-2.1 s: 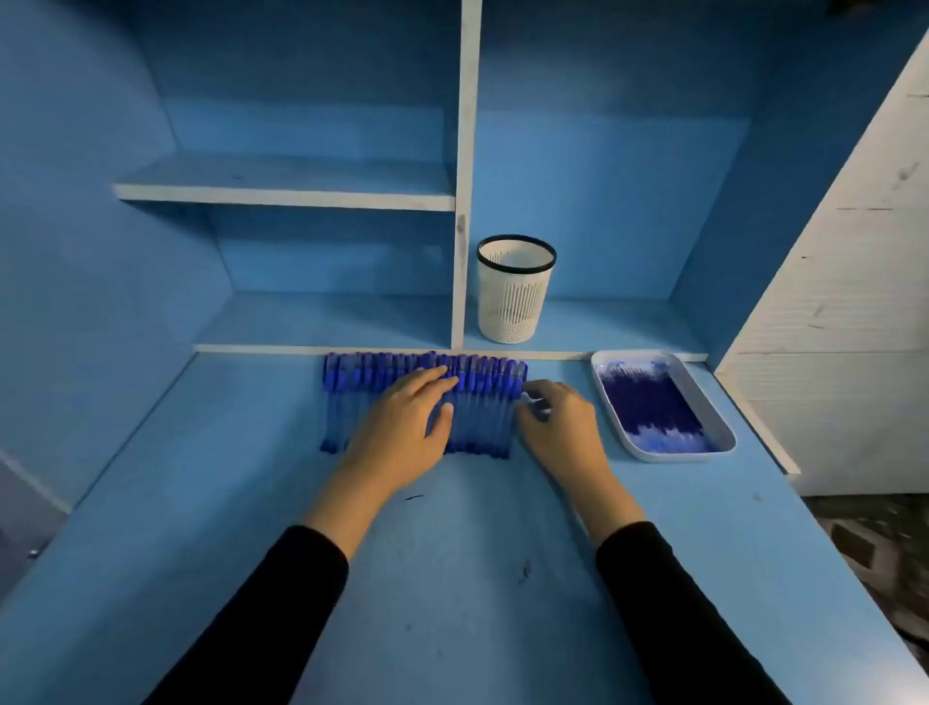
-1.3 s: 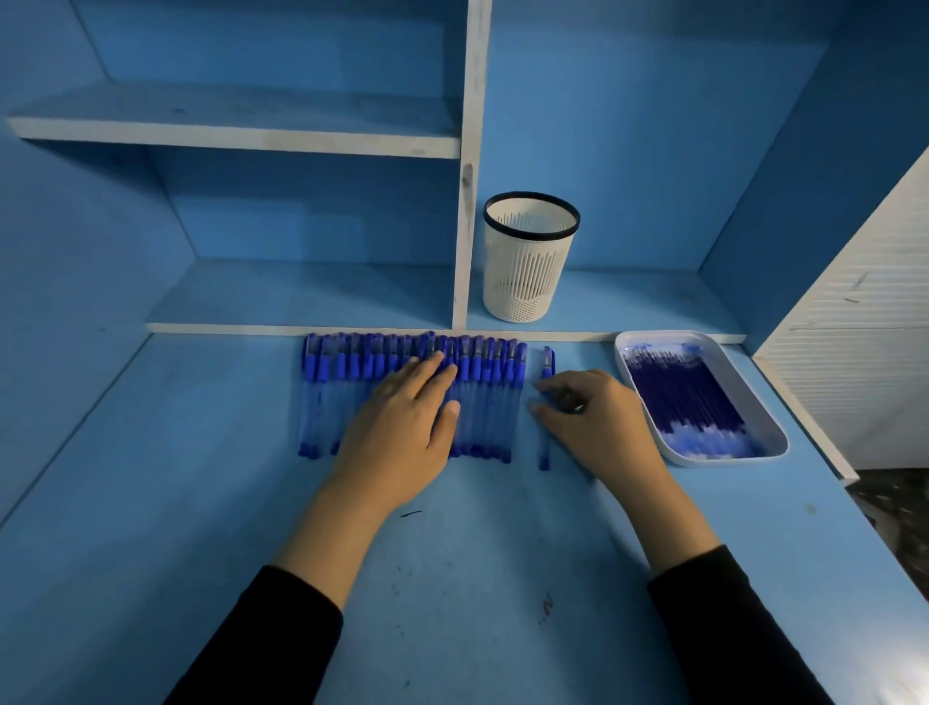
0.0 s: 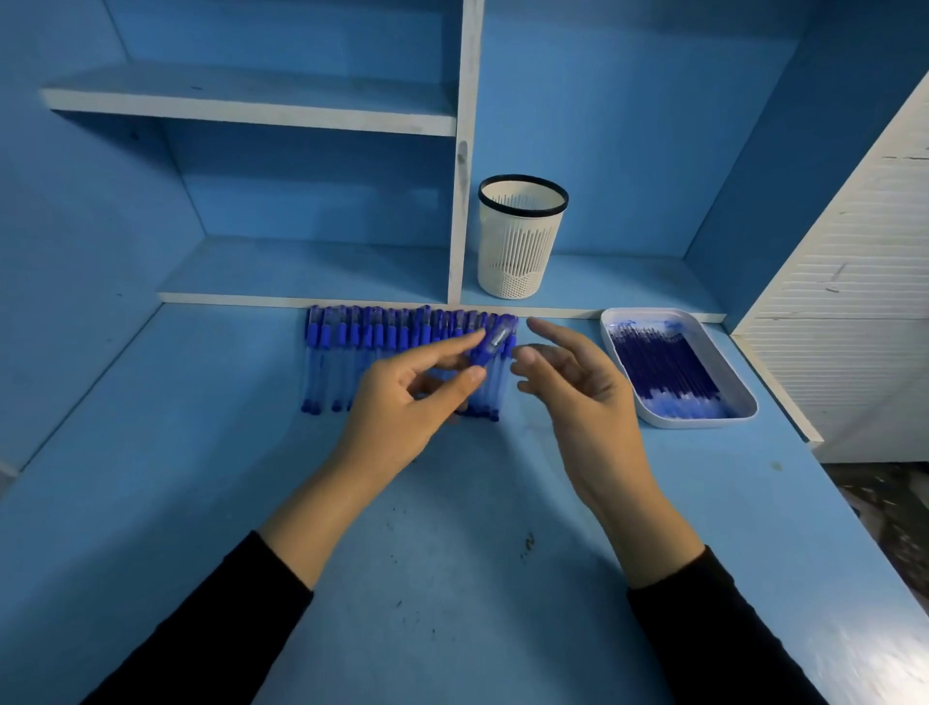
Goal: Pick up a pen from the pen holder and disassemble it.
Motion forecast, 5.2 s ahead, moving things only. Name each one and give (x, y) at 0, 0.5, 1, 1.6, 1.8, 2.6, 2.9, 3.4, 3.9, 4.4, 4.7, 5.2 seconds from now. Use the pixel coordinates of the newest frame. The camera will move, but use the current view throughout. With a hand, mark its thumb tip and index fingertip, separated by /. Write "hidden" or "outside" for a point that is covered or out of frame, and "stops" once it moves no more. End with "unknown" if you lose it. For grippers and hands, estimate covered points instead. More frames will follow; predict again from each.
blue pen with clear barrel: (467, 363) (449, 415) (449, 421) (434, 403) (437, 411) (433, 409) (435, 411) (437, 408) (435, 408) (433, 406) stops
blue pen cap: (498, 337) (488, 399) (497, 395) (526, 406) (513, 422) hidden hidden hidden (513, 420) stops
small silver pen tip: hidden hidden hidden (482, 382) (488, 399) (479, 399) hidden hidden hidden (500, 390) (525, 377) (508, 386)
left hand: (477, 371)/(479, 329) (480, 420)/(481, 395) (468, 421)/(489, 386) (449, 405)/(461, 373) (455, 413)/(465, 388) (451, 409)/(462, 394) (454, 413)/(466, 393) (453, 410)/(463, 389) (453, 413)/(465, 392) (449, 407)/(461, 386) (443, 404)/(454, 384) (447, 405)/(478, 384)
right hand: (524, 357)/(528, 327) (495, 393)/(496, 387) (512, 380)/(512, 374) (523, 390)/(531, 385) (507, 402)/(508, 395) (485, 406)/(483, 400) (479, 403)/(483, 399) (481, 400)/(483, 403) (486, 402)/(487, 395) (501, 398)/(505, 386) (527, 385)/(529, 374) (510, 396)/(514, 383)

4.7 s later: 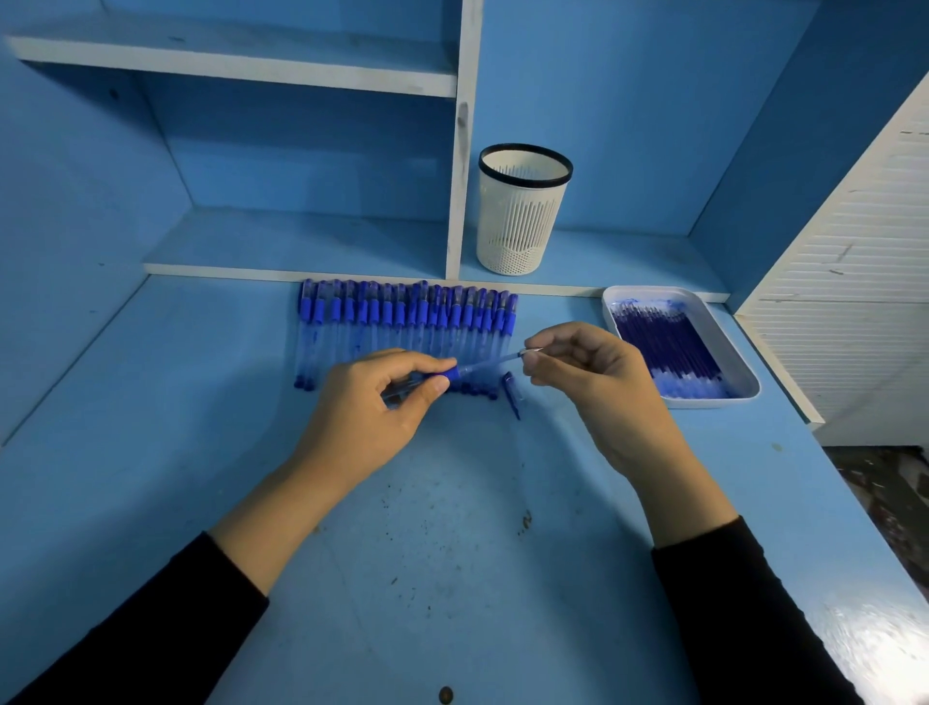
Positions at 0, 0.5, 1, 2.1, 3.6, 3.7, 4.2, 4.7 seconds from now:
blue pen with clear barrel: (421, 382) (425, 386) (411, 381) (426, 389) (485, 323) (489, 318) (500, 331) (533, 350)
small silver pen tip: (525, 353) (508, 362) (543, 367) hidden (532, 385) stops
clear empty pen refill: (486, 365) (486, 372) (476, 364) (504, 372) (589, 346) (581, 352) (574, 359) (574, 359)
left hand: (440, 381)/(452, 360) (445, 382)/(477, 360) (429, 372)/(460, 348) (447, 387)/(469, 361) (500, 322)/(504, 300) (504, 316)/(508, 297) (514, 327)/(520, 309) (549, 344)/(557, 329)
right hand: (527, 362)/(529, 350) (509, 373)/(514, 360) (543, 375)/(541, 369) (541, 388)/(531, 370) (587, 329)/(569, 314) (579, 332)/(560, 323) (619, 319)/(608, 314) (708, 350)/(682, 345)

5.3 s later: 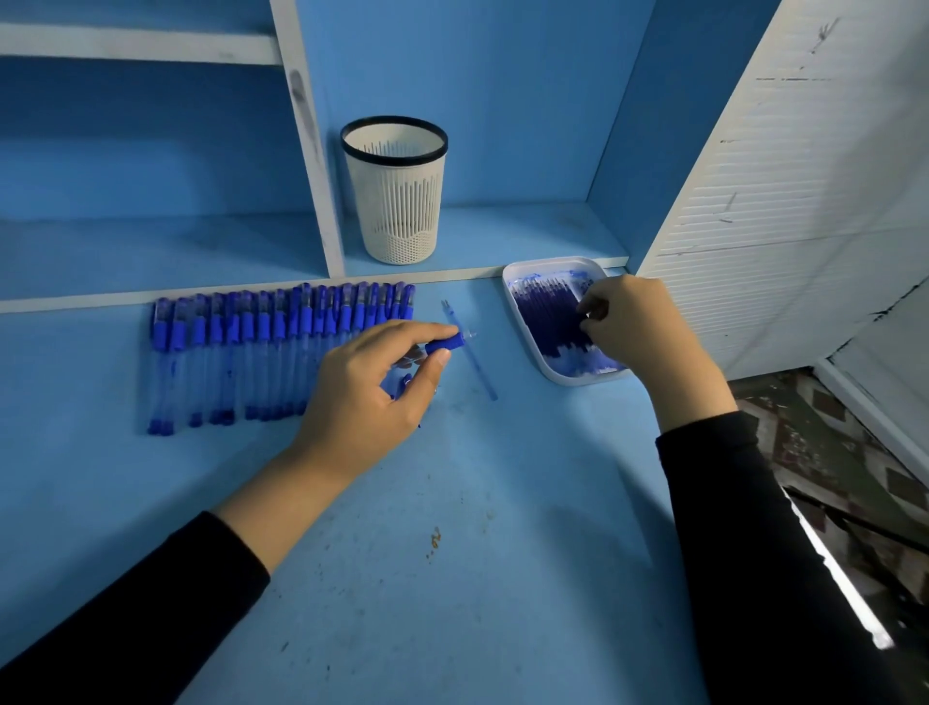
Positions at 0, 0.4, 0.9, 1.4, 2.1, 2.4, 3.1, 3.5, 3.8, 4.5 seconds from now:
blue pen with clear barrel: (424, 352) (423, 351) (420, 348) (403, 332) (404, 337) (404, 337) (339, 387) (316, 396) (312, 391) (319, 401)
small silver pen tip: (430, 387) (430, 387) (430, 387) (430, 387) (430, 387) (430, 387) (430, 387) (430, 387) (424, 392) (378, 377)
blue ink refill: hidden (584, 311) (576, 293) (504, 275) (497, 278) (479, 259) (393, 343) (375, 361) (371, 360) hidden
left hand: (439, 346)/(446, 329) (439, 348)/(446, 328) (436, 347)/(443, 324) (416, 328)/(418, 303) (417, 331)/(419, 305) (421, 330)/(415, 305) (361, 383)/(357, 351) (343, 389)/(346, 357) (337, 384)/(341, 354) (350, 394)/(353, 372)
right hand: (599, 319)/(580, 311) (603, 321)/(579, 313) (596, 310)/(566, 295) (503, 270)/(510, 263) (500, 272)/(509, 263) (460, 298)/(456, 285) (411, 336)/(411, 320) (431, 343)/(412, 333) (432, 388)/(422, 387) (385, 374)/(384, 373)

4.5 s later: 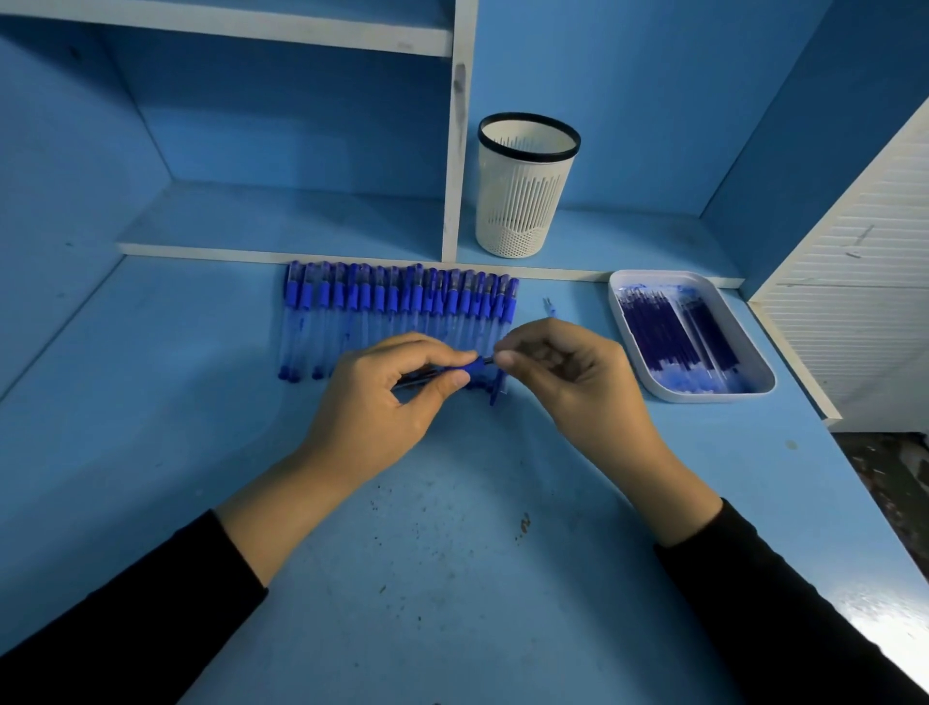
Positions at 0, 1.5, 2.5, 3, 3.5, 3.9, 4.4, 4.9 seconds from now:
blue pen with clear barrel: (433, 374) (438, 368) (421, 358) (422, 361) (430, 362) (444, 360) (462, 331) (623, 69)
blue pen cap: (498, 387) (498, 387) (508, 378) (530, 358) (512, 327) (495, 338) (521, 311) hidden
small silver pen tip: (493, 359) (500, 355) (476, 338) (480, 337) (487, 340) hidden hidden hidden
left hand: (461, 372)/(467, 352) (462, 367)/(467, 350) (440, 356)/(447, 339) (443, 359)/(451, 340) (454, 361)/(461, 342) (452, 359)/(460, 343) (466, 340)/(477, 306) (447, 304)/(437, 268)
right hand: (498, 358)/(499, 357) (499, 363)/(502, 335) (507, 395)/(510, 372) (543, 358)/(516, 342) (529, 328)/(538, 307) (509, 353)/(524, 349) (537, 322)/(550, 294) (704, 39)/(708, 6)

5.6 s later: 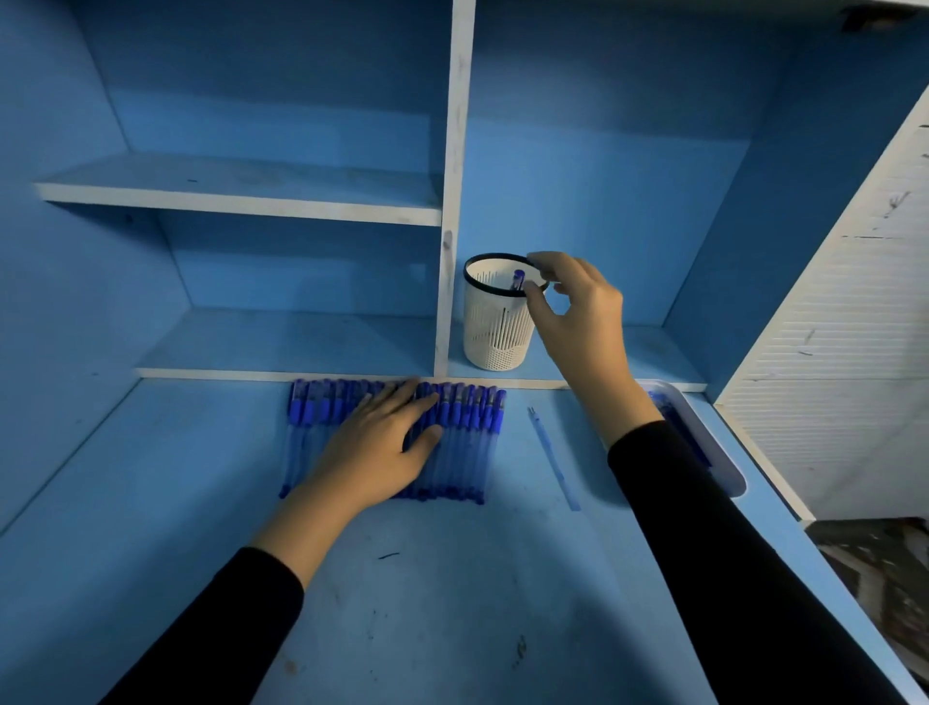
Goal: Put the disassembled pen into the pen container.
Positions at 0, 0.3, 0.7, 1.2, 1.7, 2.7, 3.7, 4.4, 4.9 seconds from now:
blue pen with clear barrel: (491, 445) (491, 445) (493, 445) (512, 449) (468, 435) (429, 517) (437, 520) (406, 497) (416, 512)
blue pen cap: hidden hidden hidden (501, 411) (448, 372) (472, 508) (497, 502) (479, 513) (471, 517)
small silver pen tip: hidden hidden hidden hidden hidden hidden hidden (462, 488) (473, 510)
left hand: (442, 421)/(435, 385) (433, 429)/(434, 397) (435, 468)/(438, 421) (436, 466)/(439, 422) (447, 428)/(443, 380) (451, 532)/(459, 507) (439, 528)/(476, 492) (436, 505)/(437, 477) (445, 521)/(448, 497)
right hand: (534, 281)/(534, 259) (503, 394)/(507, 377) (496, 458)/(491, 434) (514, 461)/(506, 443) (478, 471)/(474, 439) (486, 516)/(499, 516) (507, 505)/(523, 509) (495, 521)/(494, 507) (484, 520)/(482, 493)

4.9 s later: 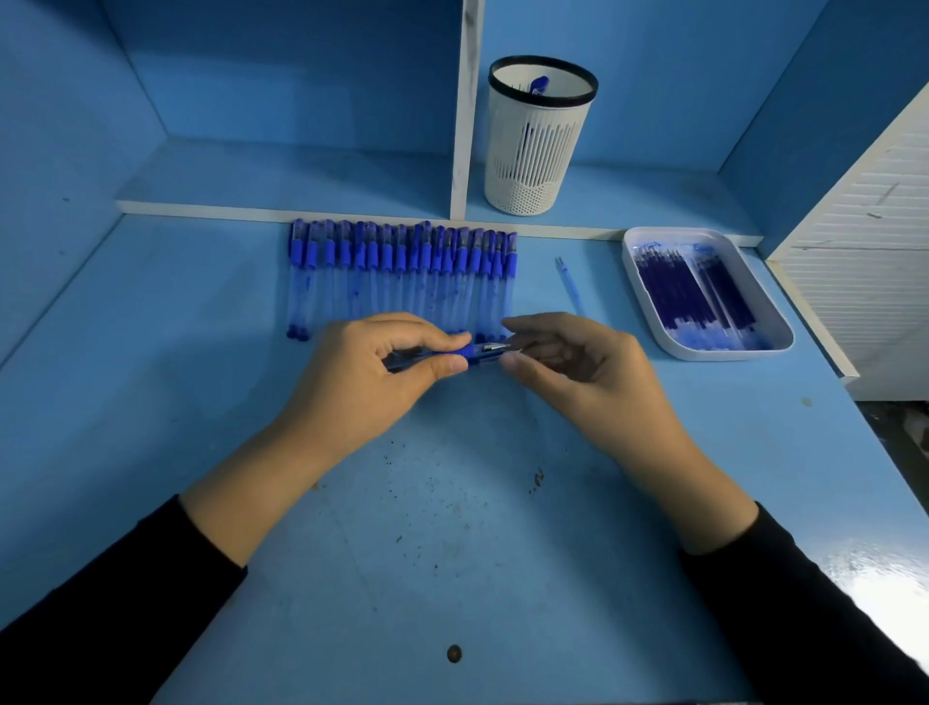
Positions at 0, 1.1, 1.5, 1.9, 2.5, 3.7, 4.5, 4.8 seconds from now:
blue pen with clear barrel: (433, 355) (440, 356) (438, 358) (433, 353) (427, 350) (442, 344) (493, 282) (513, 262)
small silver pen tip: (495, 347) (499, 351) (507, 351) (512, 341) (519, 384) stops
clear empty pen refill: hidden hidden hidden hidden hidden (535, 307) (631, 289) (604, 298)
left hand: (464, 358)/(467, 335) (472, 361)/(475, 337) (472, 362)/(475, 336) (467, 355)/(470, 332) (462, 352)/(462, 328) (470, 343)/(475, 323) (504, 282)/(511, 249) (523, 261)/(532, 230)
right hand: (506, 359)/(505, 333) (499, 363)/(505, 349) (501, 366)/(502, 350) (516, 358)/(516, 340) (524, 383)/(521, 378) (590, 297)/(595, 288) (631, 265)/(622, 236) (607, 273)/(583, 255)

